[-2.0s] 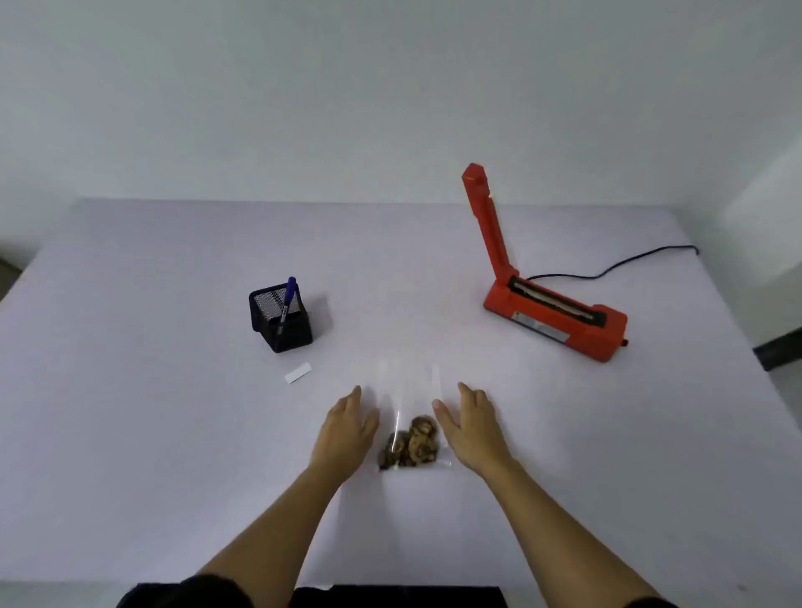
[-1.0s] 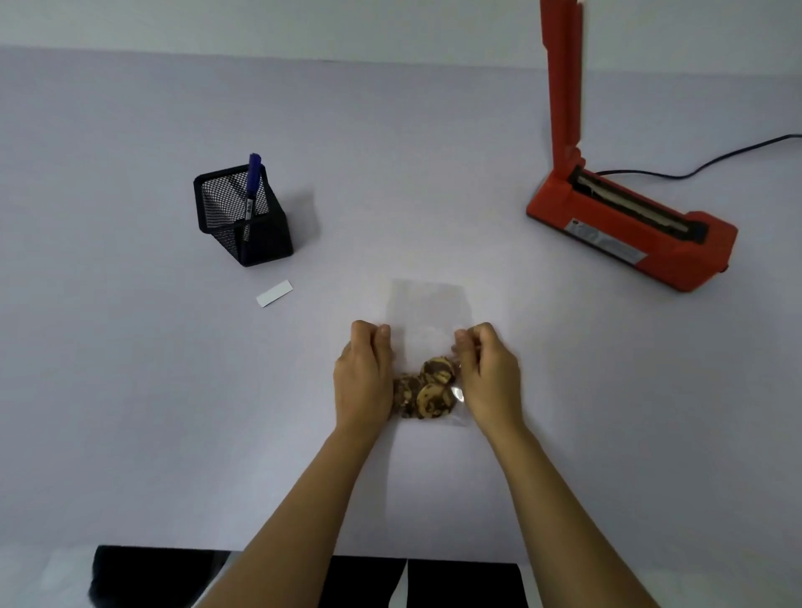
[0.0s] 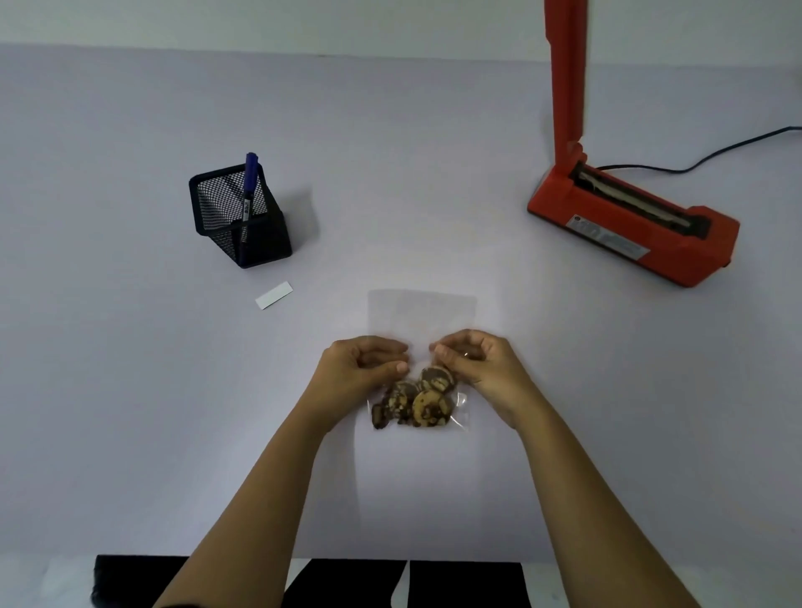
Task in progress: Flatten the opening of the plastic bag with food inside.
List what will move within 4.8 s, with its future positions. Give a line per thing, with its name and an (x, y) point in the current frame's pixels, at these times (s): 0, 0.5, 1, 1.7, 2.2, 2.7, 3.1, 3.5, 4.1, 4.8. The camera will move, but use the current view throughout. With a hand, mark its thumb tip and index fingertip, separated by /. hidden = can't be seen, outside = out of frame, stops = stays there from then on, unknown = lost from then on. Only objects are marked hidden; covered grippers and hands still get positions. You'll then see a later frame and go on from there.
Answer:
left hand: (407, 369)/(406, 348) (402, 366)/(386, 322) (401, 380)/(409, 369) (394, 366)/(399, 357) (410, 368)/(411, 362) (401, 355)/(405, 355) (407, 361)/(404, 320) (401, 373)/(403, 343) (407, 363)/(402, 300) (407, 362)/(399, 299)
right hand: (432, 355)/(436, 347) (441, 353)/(474, 327) (434, 368)/(430, 348) (441, 360)/(440, 341) (434, 357)/(431, 351) (435, 357)/(431, 350) (437, 355)/(436, 325) (438, 356)/(433, 332) (437, 352)/(439, 298) (436, 350)/(442, 291)

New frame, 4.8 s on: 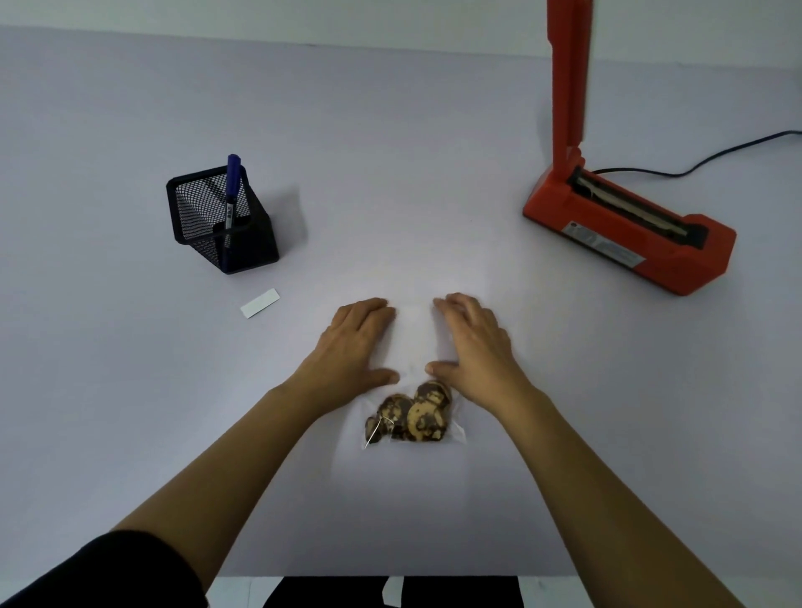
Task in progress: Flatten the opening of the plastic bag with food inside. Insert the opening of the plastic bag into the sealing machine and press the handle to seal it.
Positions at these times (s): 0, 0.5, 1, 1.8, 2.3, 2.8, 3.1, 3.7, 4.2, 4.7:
clear plastic bag of food: (412, 376) (414, 376) (416, 373) (417, 377) (465, 343) (593, 308) (628, 280) (628, 257) (609, 259) (612, 259)
left hand: (398, 373)/(390, 308) (398, 373)/(391, 316) (393, 367)/(381, 310) (401, 375)/(380, 305) (449, 324)/(443, 268) (566, 270)/(572, 227) (601, 241)/(586, 204) (598, 220)/(599, 236) (585, 218)/(591, 234) (583, 220)/(589, 234)
right hand: (428, 360)/(434, 300) (428, 359)/(434, 307) (434, 366)/(447, 312) (432, 362)/(440, 324) (498, 333)/(510, 301) (634, 297)/(651, 270) (670, 273)/(690, 255) (677, 252)/(700, 264) (662, 256)/(668, 267) (714, 248)/(737, 272)

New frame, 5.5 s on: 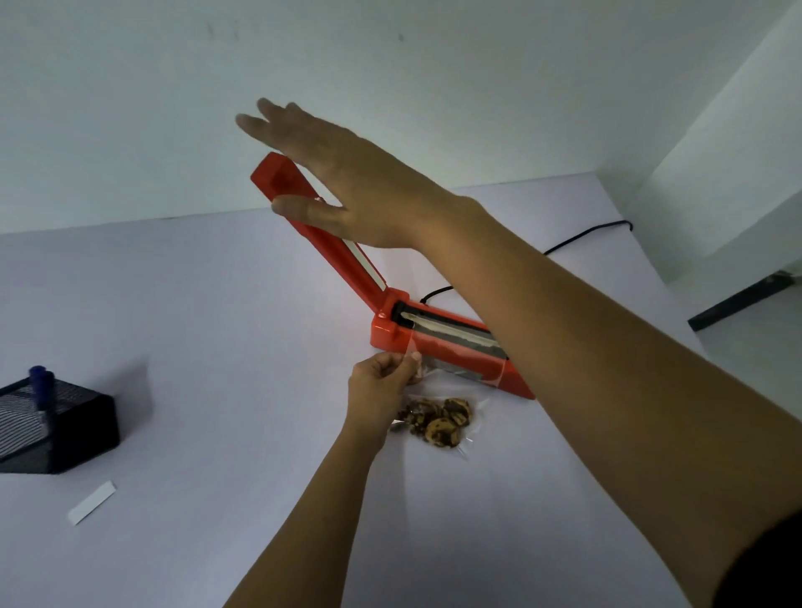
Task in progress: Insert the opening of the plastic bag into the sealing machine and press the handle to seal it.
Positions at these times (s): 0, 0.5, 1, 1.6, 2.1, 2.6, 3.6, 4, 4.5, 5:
red heat sealer handle: (343, 238) (355, 240) (461, 289) (460, 324) (459, 323) (459, 323) (459, 322) (459, 322) (440, 255) (370, 228)

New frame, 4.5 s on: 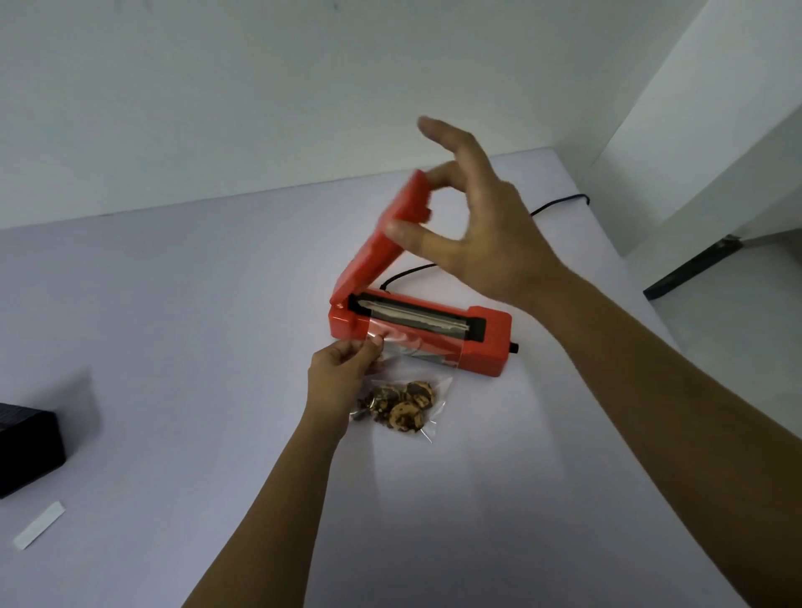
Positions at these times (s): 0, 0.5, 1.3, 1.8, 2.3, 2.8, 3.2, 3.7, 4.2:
clear plastic bag of food: (412, 374) (408, 378) (428, 367) (432, 368) (443, 362) (454, 369) (363, 408) (285, 556) (249, 586)
red heat sealer handle: (383, 239) (309, 215) stops
left hand: (375, 338)/(381, 350) (375, 342)/(381, 357) (391, 323)/(385, 319) (385, 322)/(380, 329) (404, 318)/(389, 320) (390, 325)/(391, 333) (301, 357)/(303, 366) (229, 489)/(237, 503) (202, 502)/(188, 509)
right hand: (390, 228)/(420, 130) (474, 319)/(459, 249) (471, 369)/(487, 296) (472, 370)/(488, 296) (472, 371)/(486, 299) (472, 370)/(486, 298) (460, 363)/(493, 290) (321, 522)/(329, 542) (303, 522)/(332, 501)

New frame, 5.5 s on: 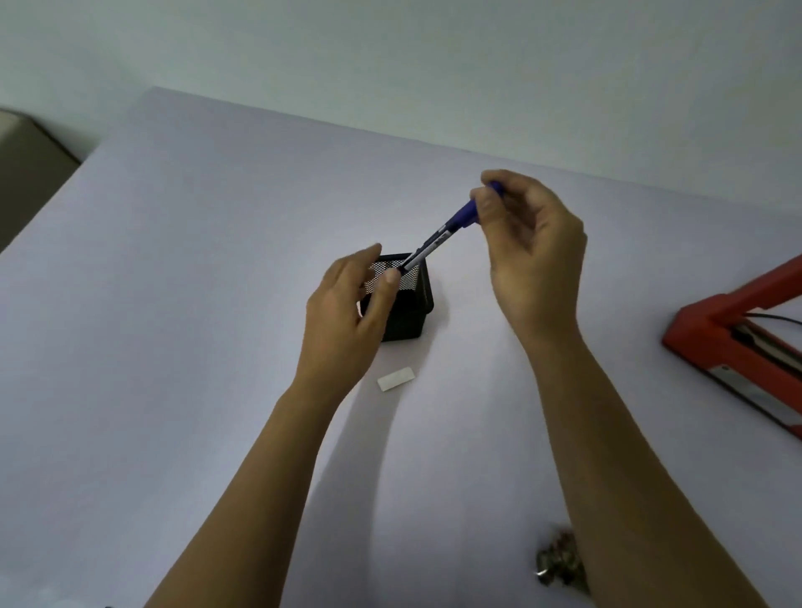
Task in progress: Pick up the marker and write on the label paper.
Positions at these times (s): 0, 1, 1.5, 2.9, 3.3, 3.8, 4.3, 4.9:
blue marker: (449, 229) (577, 278) (491, 405) (460, 387) (456, 392) (454, 393) (452, 394) (446, 389)
small blue marker cap: hidden (417, 383) (300, 400) stops
left hand: (390, 274)/(383, 250) (405, 388)/(416, 378) (306, 402)/(296, 381) (391, 394)/(380, 367) (388, 392)/(384, 378) (387, 387)/(384, 380) (388, 380)/(384, 383) (382, 385)/(376, 374)
right hand: (488, 191)/(487, 178) (571, 240)/(536, 292) (457, 364)/(454, 384) (425, 351)/(418, 374) (420, 353)/(414, 376) (420, 353)/(417, 382) (420, 352)/(417, 382) (412, 356)/(414, 381)

